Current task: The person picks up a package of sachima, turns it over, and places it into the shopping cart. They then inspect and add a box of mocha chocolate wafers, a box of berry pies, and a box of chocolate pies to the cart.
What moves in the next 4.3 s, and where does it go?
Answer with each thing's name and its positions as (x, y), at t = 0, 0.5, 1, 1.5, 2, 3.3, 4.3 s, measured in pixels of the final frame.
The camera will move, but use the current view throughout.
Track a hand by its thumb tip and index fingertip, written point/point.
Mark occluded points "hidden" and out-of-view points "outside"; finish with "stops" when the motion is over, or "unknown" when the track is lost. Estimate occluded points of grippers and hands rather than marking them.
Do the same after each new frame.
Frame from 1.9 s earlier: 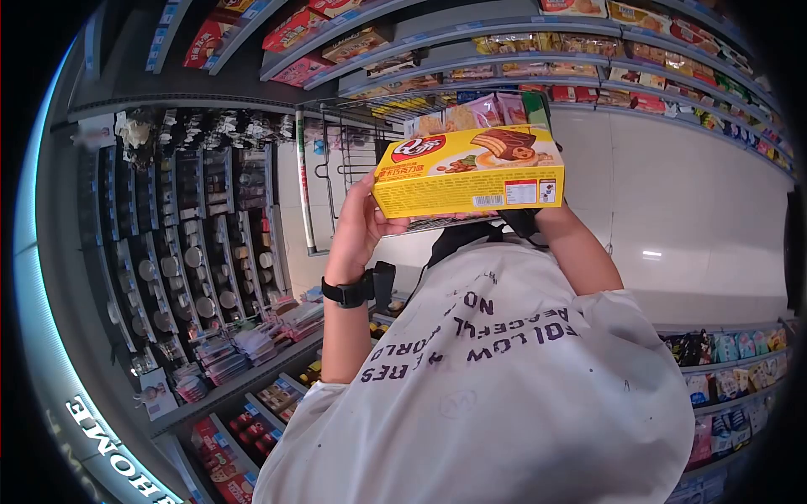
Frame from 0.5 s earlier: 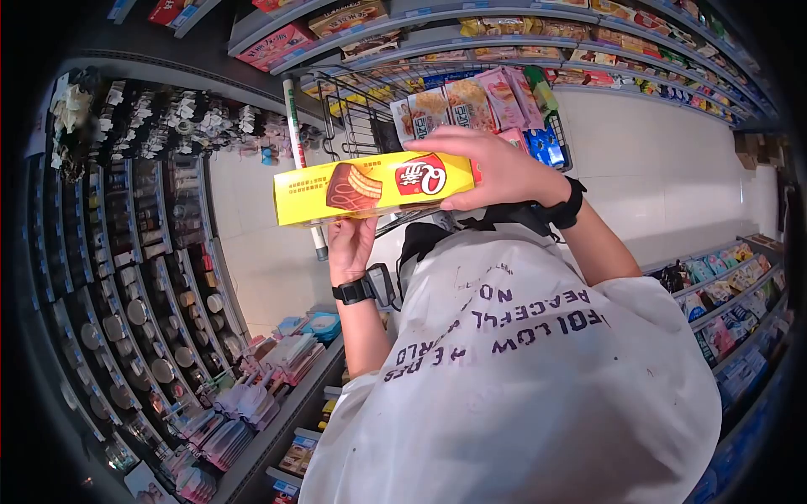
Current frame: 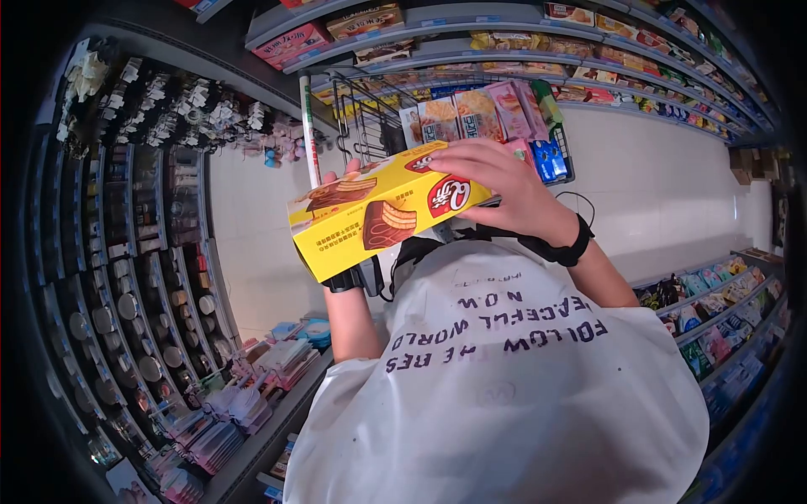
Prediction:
small yellow Q cake box: (385, 210) (375, 168) (362, 168) (336, 185) (379, 148) (383, 155) (529, 128)
left hand: (306, 202)/(325, 170) (335, 201)/(333, 169) (319, 190)/(300, 153) (266, 223)/(252, 182) (335, 245)/(294, 184) (342, 242)/(313, 187) (456, 194)/(443, 127)
right hand: (465, 211)/(439, 166) (450, 202)/(438, 144) (429, 160)/(403, 173) (390, 172)/(378, 189) (370, 186)/(361, 159) (373, 196)/(355, 143) (509, 155)/(487, 102)

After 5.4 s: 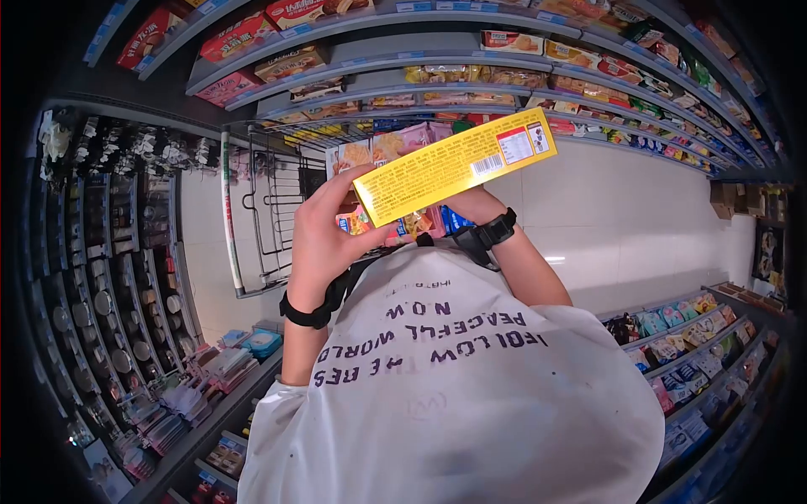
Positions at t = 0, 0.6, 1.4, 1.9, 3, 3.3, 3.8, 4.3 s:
small yellow Q cake box: (454, 165) (366, 206) (391, 230) (365, 223) (321, 173) stops
left hand: (390, 227)/(374, 170) (328, 244)/(310, 210) (354, 244)/(346, 238) (329, 223)/(316, 222) (293, 205)/(301, 198) (180, 148)/(192, 132) (173, 23)/(171, 12) outside
right hand: (414, 190)/(404, 157) (423, 162)/(407, 180) (424, 216)/(425, 204) (399, 221)/(400, 228) (352, 207)/(358, 211) (353, 188)/(356, 191) outside outside

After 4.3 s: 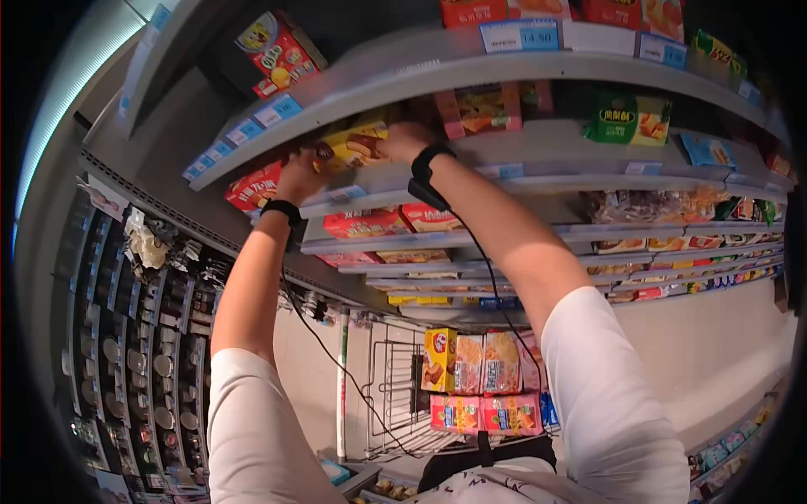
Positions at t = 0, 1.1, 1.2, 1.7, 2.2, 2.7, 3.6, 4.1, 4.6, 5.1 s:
large yellow Q mocha cake box: (352, 145) (318, 426) (339, 441) (355, 461) (404, 455) (523, 457) (484, 441) (436, 458) (428, 497) (413, 498)
left hand: (325, 170)/(314, 149) (285, 428)/(260, 391) (299, 440)/(285, 409) (320, 451)/(322, 437) (353, 457)/(346, 428) (456, 481)/(442, 452) (439, 470)/(442, 447) (395, 501)/(398, 480) outside/(405, 495) outside
right hand: (378, 149)/(388, 144) (382, 449)/(355, 431) (394, 456)/(389, 423) (374, 463)/(380, 430) (464, 472)/(478, 434) (584, 466)/(612, 420) (554, 412)/(529, 405) (499, 421)/(482, 426) (444, 444)/(449, 454) (426, 440)/(430, 442)

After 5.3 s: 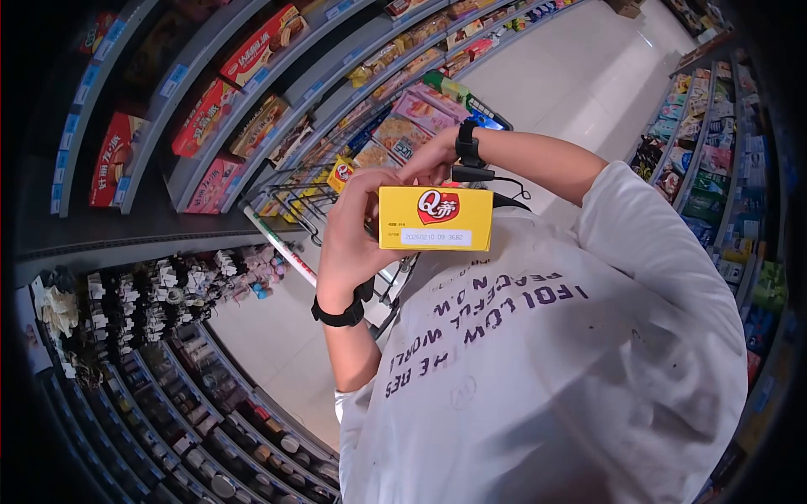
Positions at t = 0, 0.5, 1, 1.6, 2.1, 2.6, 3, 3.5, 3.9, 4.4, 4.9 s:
large yellow Q mocha cake box: (435, 218) (403, 195) (370, 169) (383, 137) (428, 104) (436, 87) (464, 70) (461, 72) (454, 83) (456, 95) (456, 112)
left hand: (424, 239)/(398, 185) (412, 222)/(363, 174) (379, 167)/(314, 153) (342, 166)/(338, 159) (400, 130)/(399, 121) (461, 84)/(353, 68) (510, 71)/(389, 29) (512, 62)/(404, 19) (480, 57)/(394, 56) (426, 51)/(392, 73) (421, 76)/(392, 86)
right hand: (395, 190)/(414, 202) (416, 159)/(417, 181) (440, 169)/(420, 165) (483, 89)/(446, 73) (522, 58)/(491, 18) (501, 22)/(468, 49) (526, 24)/(472, 18) (507, 30)/(464, 29) (485, 26)/(471, 54) (489, 26)/(492, 71) (470, 46)/(464, 84)

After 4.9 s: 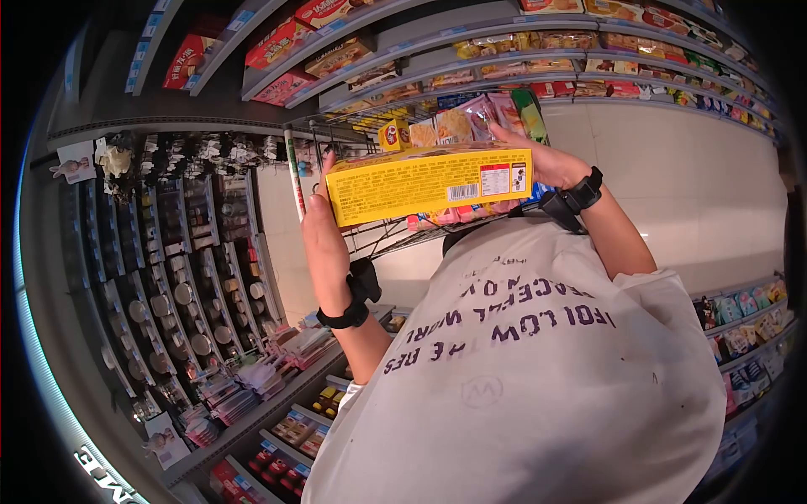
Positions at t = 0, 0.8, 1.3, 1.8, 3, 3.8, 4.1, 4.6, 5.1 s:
large yellow Q mocha cake box: (429, 184) (423, 181) (409, 185) (403, 195) (416, 155) (424, 144) stops
left hand: (312, 190)/(330, 160) (307, 187)/(332, 168) (302, 202)/(338, 194) (302, 213)/(328, 197) (406, 183)/(399, 181) (304, 217)/(302, 206) (320, 217)/(309, 207) (313, 201)/(318, 198) (194, 297)/(199, 287)
right hand: (492, 120)/(471, 154) (483, 123)/(472, 160) (478, 125)/(468, 174) (463, 127)/(465, 176) (405, 169)/(413, 164) (435, 183)/(446, 179) (444, 167)/(453, 164) (422, 166)/(430, 165) (416, 242)/(414, 230)

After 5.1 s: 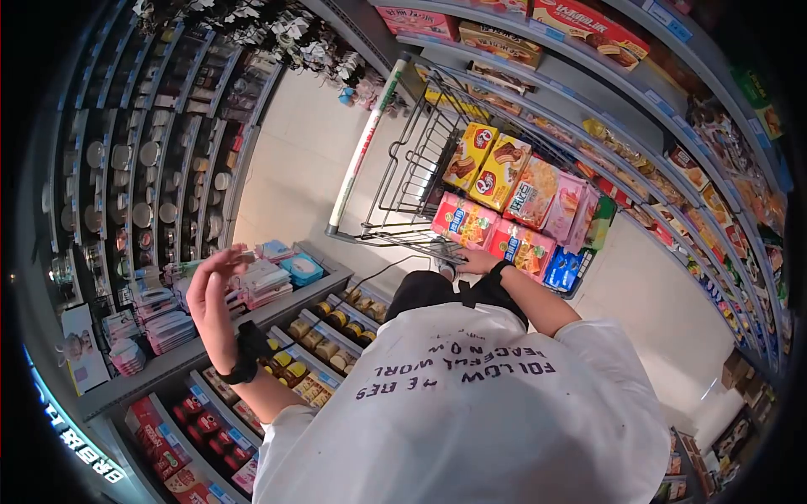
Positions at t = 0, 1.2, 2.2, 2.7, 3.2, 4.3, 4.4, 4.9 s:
red chocolate pie box: outside outside outside hidden hidden (466, 228) (493, 251) (532, 345)
wire shopping cart: (479, 195) (481, 191) (417, 177) (405, 176) (390, 176) stops
left hand: (217, 272)/(226, 252) (336, 191)/(335, 184) (293, 143)/(289, 142) unknown
right hand: (455, 271)/(454, 253) (459, 296)/(488, 284) outside unknown

